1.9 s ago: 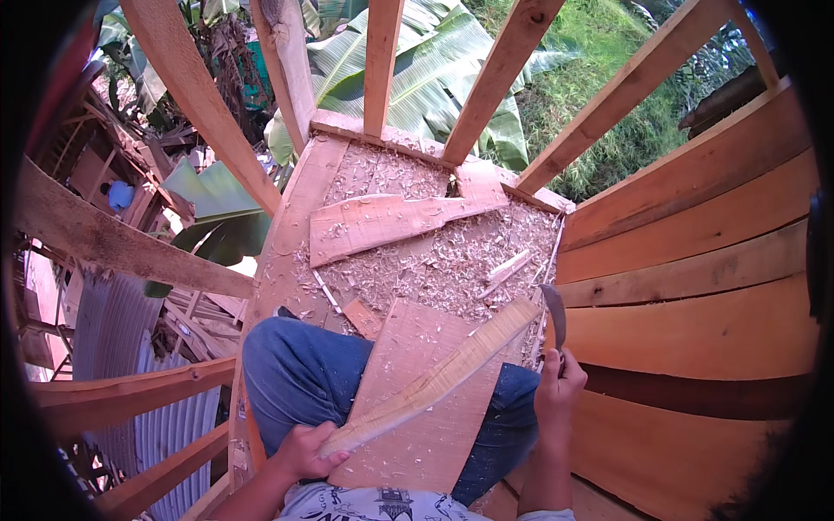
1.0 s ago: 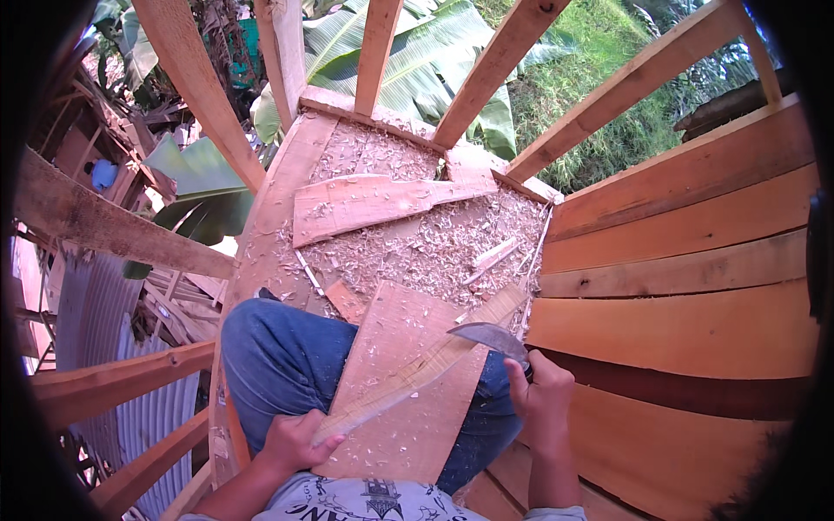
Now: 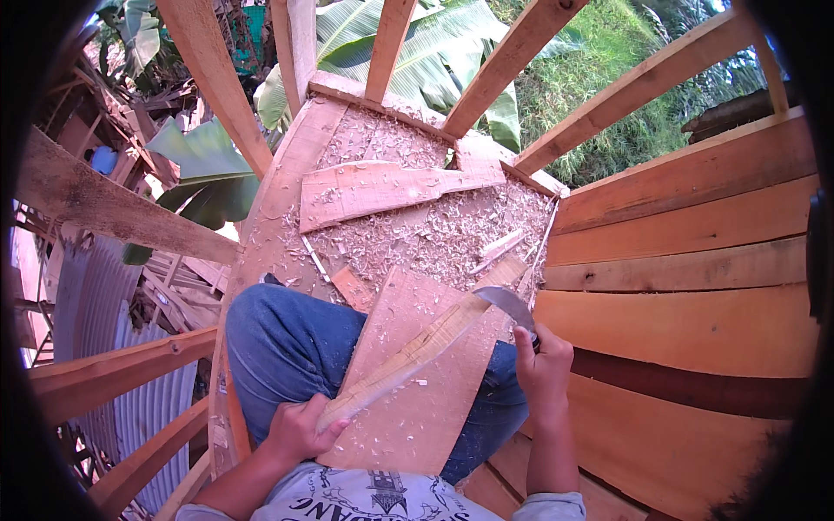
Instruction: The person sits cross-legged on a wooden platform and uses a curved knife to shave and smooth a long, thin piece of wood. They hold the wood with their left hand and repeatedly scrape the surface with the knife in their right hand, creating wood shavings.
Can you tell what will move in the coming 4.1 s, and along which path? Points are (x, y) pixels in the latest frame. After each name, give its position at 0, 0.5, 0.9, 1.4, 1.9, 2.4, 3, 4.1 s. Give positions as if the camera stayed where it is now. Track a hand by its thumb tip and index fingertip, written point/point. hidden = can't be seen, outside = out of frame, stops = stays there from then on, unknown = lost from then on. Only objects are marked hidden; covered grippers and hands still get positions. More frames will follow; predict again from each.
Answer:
long thin wooden strip: (424, 349) (423, 348) (422, 351) (417, 345) (422, 342) (403, 329) (419, 333) (429, 350)
curved knife: (515, 307) (515, 294) (467, 329) (497, 300) (580, 262) (509, 279) (460, 331) (495, 311)
left hand: (348, 421)/(325, 414) (347, 421)/(325, 414) (347, 421)/(325, 412) (346, 419)/(326, 410) (345, 418)/(325, 409) (343, 417)/(320, 406) (354, 422)/(335, 413) (374, 457)/(353, 440)
right hand: (506, 335)/(528, 350) (518, 311)/(540, 329) (479, 343)/(504, 355) (492, 320)/(510, 333) (565, 276)/(560, 300) (505, 294)/(501, 309) (469, 346)/(482, 349) (507, 334)/(509, 336)

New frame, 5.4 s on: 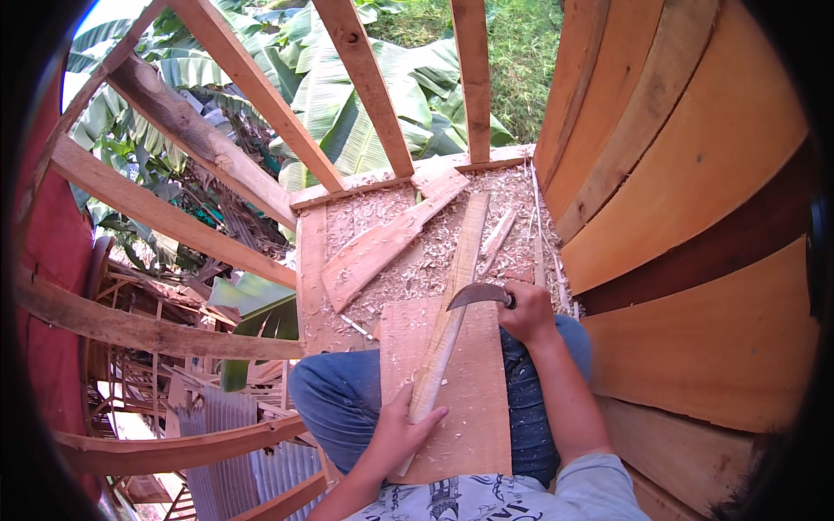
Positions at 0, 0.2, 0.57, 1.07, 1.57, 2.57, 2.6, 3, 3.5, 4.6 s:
long thin wooden strip: (446, 326) (453, 329) (459, 337) (451, 325) (461, 339) (391, 361) (393, 365) (414, 366) (422, 364) (416, 357)
curved knife: (486, 293) (494, 281) (503, 269) (489, 290) (510, 261) (446, 318) (442, 321) (437, 308) (440, 292) (440, 271)
left hand: (445, 412)/(425, 395) (448, 416)/(426, 399) (450, 438)/(428, 424) (449, 424)/(424, 411) (459, 448)/(436, 438) (378, 444)/(366, 451) (377, 446)/(364, 453) (389, 448)/(372, 453) (387, 449)/(375, 452) (386, 441)/(375, 446)
right hand: (500, 298)/(506, 297) (507, 291)/(511, 290) (515, 282)/(519, 283) (501, 296)/(505, 296) (518, 274)/(521, 278) (454, 328)/(487, 327) (450, 332)/(484, 331) (442, 323)/(478, 318) (445, 317)/(482, 310) (438, 290)/(472, 293)

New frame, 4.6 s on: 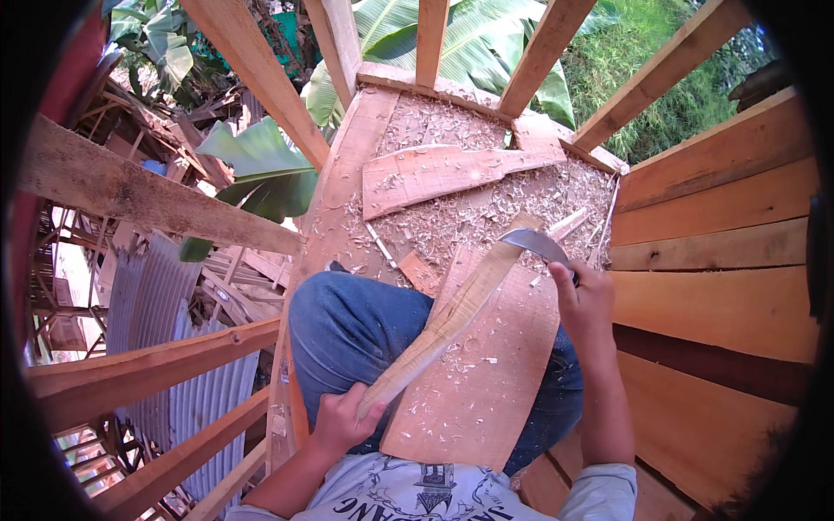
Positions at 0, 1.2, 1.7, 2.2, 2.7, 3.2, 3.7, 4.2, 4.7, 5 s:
long thin wooden strip: (453, 317) (448, 314) (453, 311) (449, 313) (438, 303) (438, 302) (434, 292) (438, 292) (448, 299) (444, 292)
curved knife: (546, 247) (502, 276) (598, 214) (485, 318) (486, 283) (465, 313) (472, 285) (459, 313) (583, 201) (479, 306)
right hand: (541, 269)/(561, 286) (513, 286)/(541, 290) (578, 243)/(585, 257) (496, 332)/(532, 333) (503, 282)/(541, 291) (472, 326)/(515, 327) (472, 294)/(520, 297) (466, 329)/(506, 332) (573, 217)/(582, 252) (483, 322)/(521, 327)

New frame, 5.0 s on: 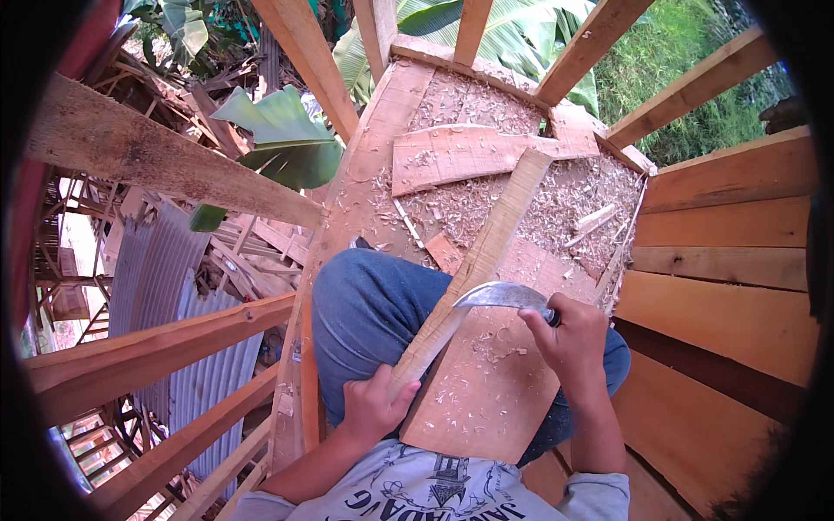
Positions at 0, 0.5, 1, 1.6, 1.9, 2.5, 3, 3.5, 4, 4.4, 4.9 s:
long thin wooden strip: (474, 277) (454, 271) (468, 275) (441, 268) (455, 272) (439, 269) (455, 271) (443, 269) (442, 270) (437, 268) (415, 281)
curved knife: (512, 296) (493, 259) (557, 261) (496, 229) (639, 153) (492, 220) (563, 197) (511, 174) (618, 153) (645, 257) (607, 249)
left hand: (420, 382)/(394, 386) (420, 379)/(395, 385) (422, 382)/(395, 384) (419, 378)/(393, 383) (420, 383)/(393, 387) (419, 379)/(394, 385) (420, 381)/(395, 385) (419, 378)/(394, 384) (411, 379)/(387, 380) (409, 380)/(395, 365) (399, 380)/(389, 369)
right hand: (517, 313)/(552, 319) (494, 271)/(541, 271) (558, 274)/(583, 290) (496, 242)/(547, 247) (628, 169)/(628, 213) (493, 234)/(547, 235) (563, 209)/(586, 238) (511, 188)/(562, 204) (622, 165)/(630, 200) (631, 262)/(627, 288) (607, 266)/(610, 272)

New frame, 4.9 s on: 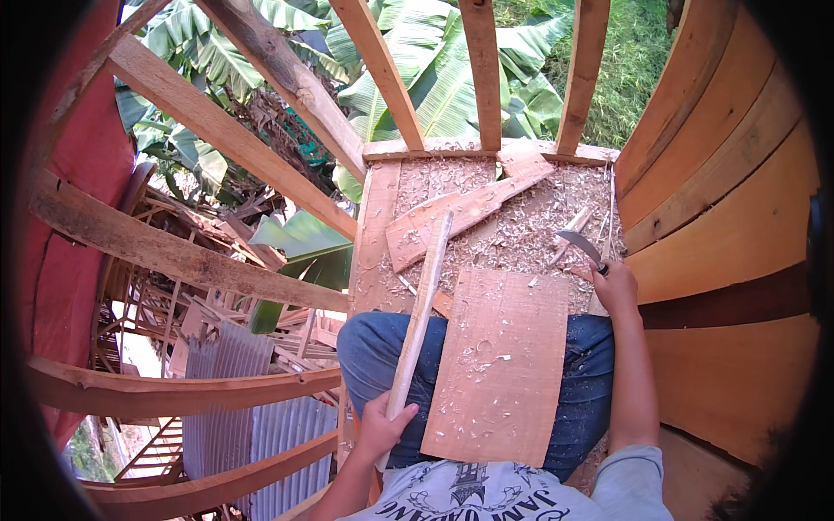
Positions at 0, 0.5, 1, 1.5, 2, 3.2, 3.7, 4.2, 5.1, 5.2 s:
long thin wooden strip: (416, 328) (487, 292) (518, 311) (517, 321) (494, 305) (531, 363) (530, 365) (527, 355) (514, 346) (519, 355)
curved knife: (586, 249) (558, 269) (556, 281) (556, 283) (626, 240) (613, 285) (594, 313) (599, 318) (534, 336) (589, 285)
left hand: (417, 407)/(412, 402) (466, 377)/(450, 376) (502, 393)/(484, 385) (500, 402)/(483, 396) (477, 390)/(463, 385) (423, 440)/(424, 425) (422, 440)/(422, 425) (421, 439)/(423, 423) stops
right hand: (591, 263)/(600, 268) (571, 279)/(575, 278) (571, 285)/(574, 283) (573, 286)/(576, 285) (616, 257)/(619, 274) (596, 347)/(592, 330) (590, 368)/(585, 349) (583, 376)/(583, 360) (543, 340)/(573, 343) (580, 310)/(609, 327)

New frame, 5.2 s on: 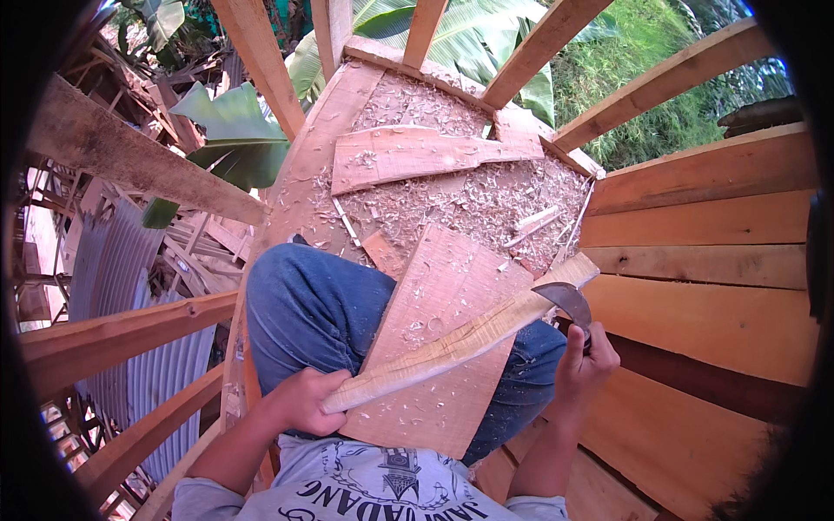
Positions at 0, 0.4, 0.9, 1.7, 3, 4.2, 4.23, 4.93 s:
long thin wooden strip: (463, 343) (456, 331) (457, 324) (460, 324) (457, 323) (462, 326) (464, 328) (442, 300)
curved knife: (571, 302) (493, 336) (508, 323) (555, 298) (552, 288) (591, 298) (567, 311) (586, 317)
left hand: (342, 412)/(342, 396) (342, 409)/(345, 393) (346, 408)/(345, 391) (348, 407)/(344, 388) (361, 402)/(343, 389) (369, 402)/(349, 389) (369, 402)/(349, 389) (367, 401)/(359, 383)
right hand: (560, 327)/(572, 348) (495, 353)/(524, 363) (511, 339)/(544, 347) (546, 318)/(559, 343) (552, 306)/(568, 334) (587, 316)/(585, 341) (561, 327)/(568, 347) (587, 331)/(581, 357)

